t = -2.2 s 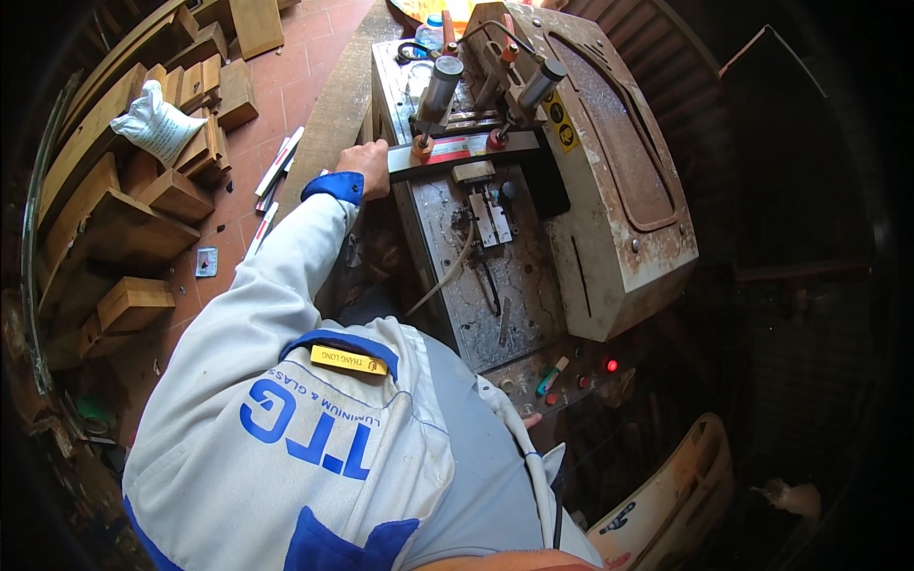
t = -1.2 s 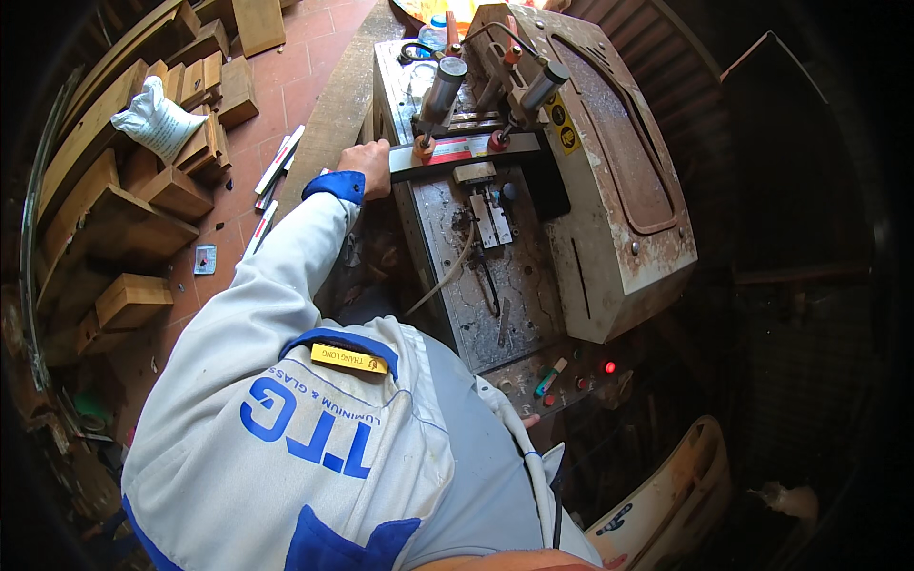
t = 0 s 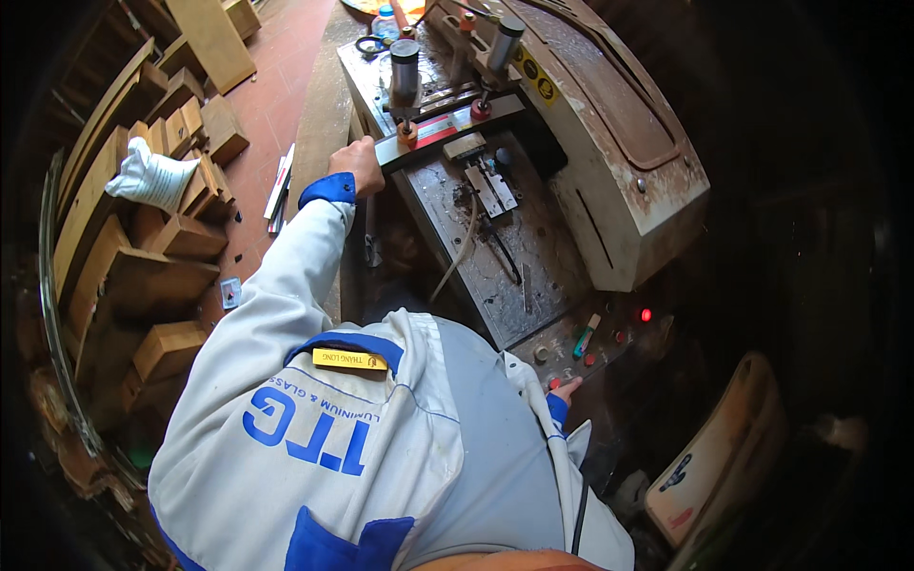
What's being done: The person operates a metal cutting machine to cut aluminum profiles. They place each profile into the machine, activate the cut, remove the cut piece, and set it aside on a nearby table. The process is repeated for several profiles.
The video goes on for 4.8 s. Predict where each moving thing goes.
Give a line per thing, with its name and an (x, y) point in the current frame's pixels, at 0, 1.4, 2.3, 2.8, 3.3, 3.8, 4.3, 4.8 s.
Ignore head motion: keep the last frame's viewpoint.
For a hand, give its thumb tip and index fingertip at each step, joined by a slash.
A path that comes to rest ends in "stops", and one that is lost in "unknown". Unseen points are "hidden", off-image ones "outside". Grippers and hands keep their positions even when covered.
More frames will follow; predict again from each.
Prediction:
aluminum profile with white and red film: (441, 130) (439, 119) (443, 126) (359, 195) (303, 231) (313, 221) (322, 217) (322, 217)
left hand: (371, 171)/(366, 153) (366, 163)/(359, 146) (370, 166)/(363, 148) (321, 259)/(304, 236) (321, 280)/(293, 282) (326, 274)/(303, 268) (304, 235)/(297, 238) (322, 218)/(310, 218)
right hand: (578, 376)/(565, 389) (517, 363)/(537, 346) (524, 364)/(555, 354) (534, 356)/(558, 347) (404, 229)/(392, 214) (372, 101)/(369, 67) (382, 95)/(383, 49) (348, 97)/(374, 47)

